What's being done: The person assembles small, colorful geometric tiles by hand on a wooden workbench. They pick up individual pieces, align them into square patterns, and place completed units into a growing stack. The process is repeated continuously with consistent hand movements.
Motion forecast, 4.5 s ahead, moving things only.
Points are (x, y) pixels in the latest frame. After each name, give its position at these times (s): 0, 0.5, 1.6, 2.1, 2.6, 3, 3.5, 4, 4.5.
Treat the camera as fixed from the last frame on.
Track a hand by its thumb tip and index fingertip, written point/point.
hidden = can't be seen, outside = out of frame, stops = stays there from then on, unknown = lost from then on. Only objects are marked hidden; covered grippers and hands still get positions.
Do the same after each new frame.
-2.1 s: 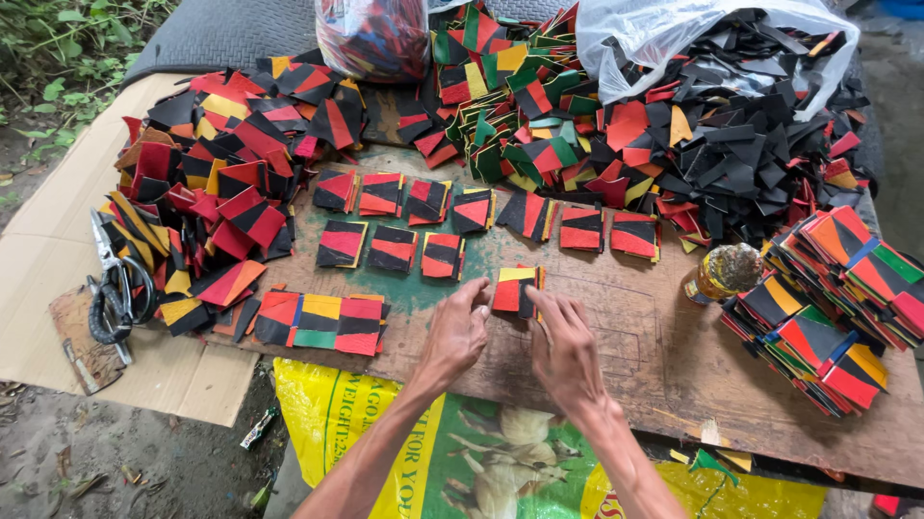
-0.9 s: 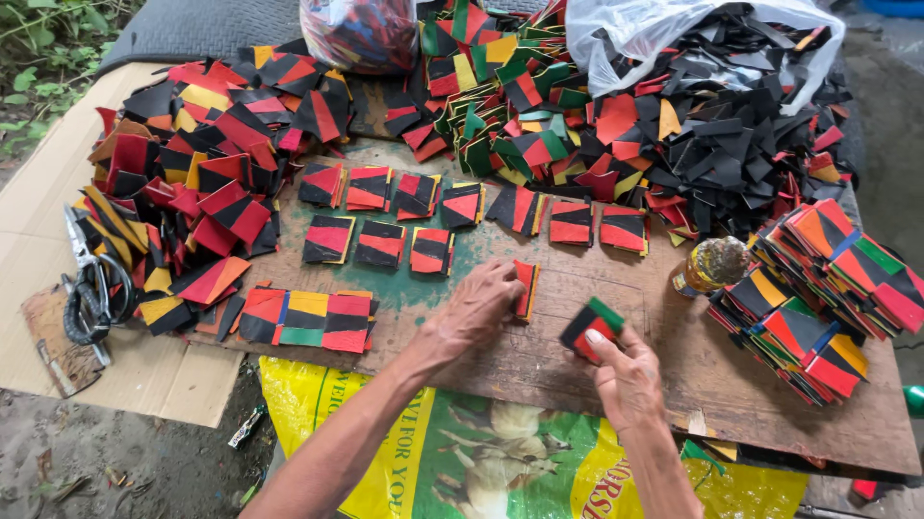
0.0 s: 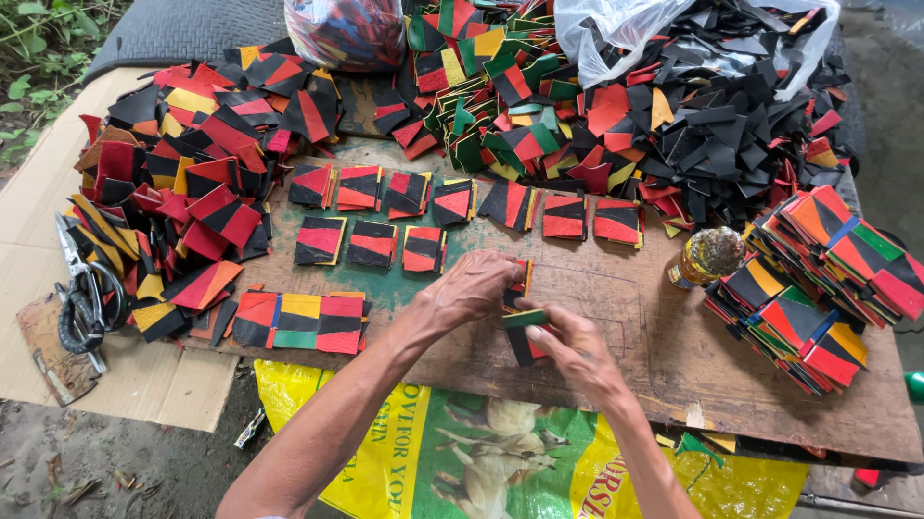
green, black and red square tile: (527, 336) (604, 352) (605, 343) (608, 345) (606, 345) (606, 346) (611, 346) (614, 341) (603, 370)
red and black tapered tile piece: (517, 278) (499, 318) (559, 406) (545, 369) (548, 374) (566, 339) (574, 344) (554, 267) (554, 358)
left hand: (503, 291)/(512, 284) (490, 296)/(505, 280) (559, 390)/(589, 359) (520, 357)/(525, 316) (544, 374)/(543, 345) (547, 310)/(554, 319) (543, 290)/(551, 288) (545, 270)/(540, 247) (551, 380)/(555, 345)
right hand: (537, 332)/(527, 314) (623, 344)/(643, 311) (622, 368)/(625, 342) (615, 369)/(624, 346) (615, 369)/(624, 348) (614, 370)/(624, 347) (613, 369)/(626, 349) (608, 356)/(639, 317) (594, 378)/(595, 358)

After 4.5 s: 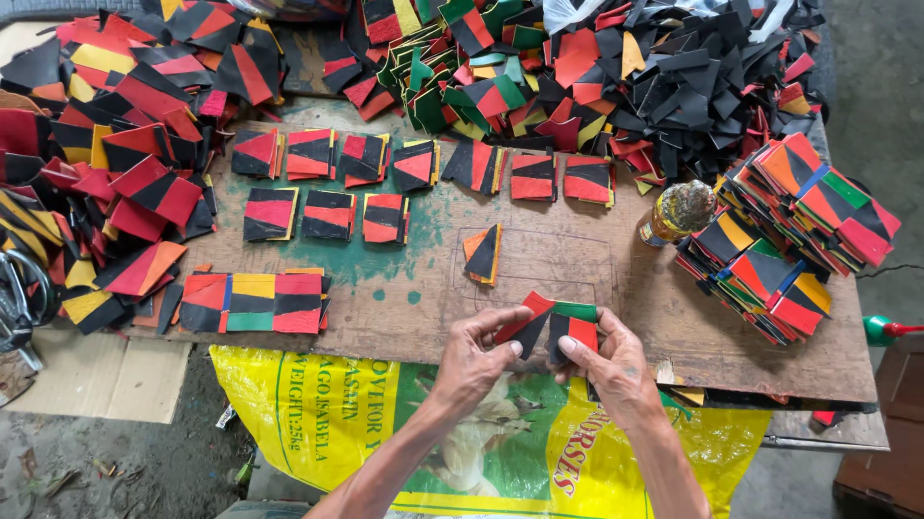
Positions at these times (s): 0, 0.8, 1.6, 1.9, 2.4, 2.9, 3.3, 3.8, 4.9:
green, black and red square tile: (573, 332) (568, 325) (566, 325) (558, 329) (561, 329) (558, 343) (557, 346) (555, 350) (558, 356)
red and black tapered tile piece: (524, 323) (526, 320) (525, 320) (520, 320) (520, 320) (521, 340) (520, 341) (519, 349) (520, 350)
left hand: (521, 346)/(524, 309) (524, 344)/(524, 306) (523, 345)/(523, 306) (527, 345)/(530, 311) (527, 341)/(526, 310) (526, 342)/(527, 309) (527, 345)/(528, 313) (527, 334)/(522, 310) (526, 328)/(523, 307)
right hand: (565, 341)/(565, 319) (557, 336)/(564, 308) (551, 339)/(564, 303) (546, 353)/(570, 299) (544, 351)/(554, 317) (541, 356)/(548, 322) (538, 355)/(547, 321) (545, 343)/(551, 318) (546, 338)/(549, 320)

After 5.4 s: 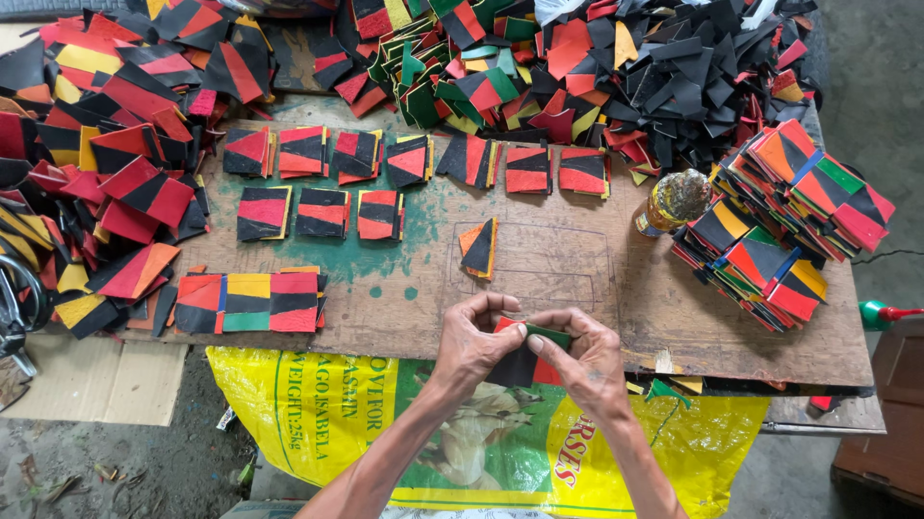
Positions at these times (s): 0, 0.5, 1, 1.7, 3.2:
green, black and red square tile: (546, 356) (548, 341) (546, 347) (542, 341) (510, 329)
red and black tapered tile piece: (510, 353) (508, 352) (504, 347) (504, 339) (488, 350)
left hand: (524, 328)/(517, 307) (515, 330)/(503, 291) (515, 332)/(506, 297) (510, 326)/(503, 293) (480, 264)/(491, 253)
right hand: (533, 341)/(536, 318) (537, 338)/(553, 294) (536, 341)/(554, 296) (534, 341)/(557, 296) (508, 340)/(495, 286)

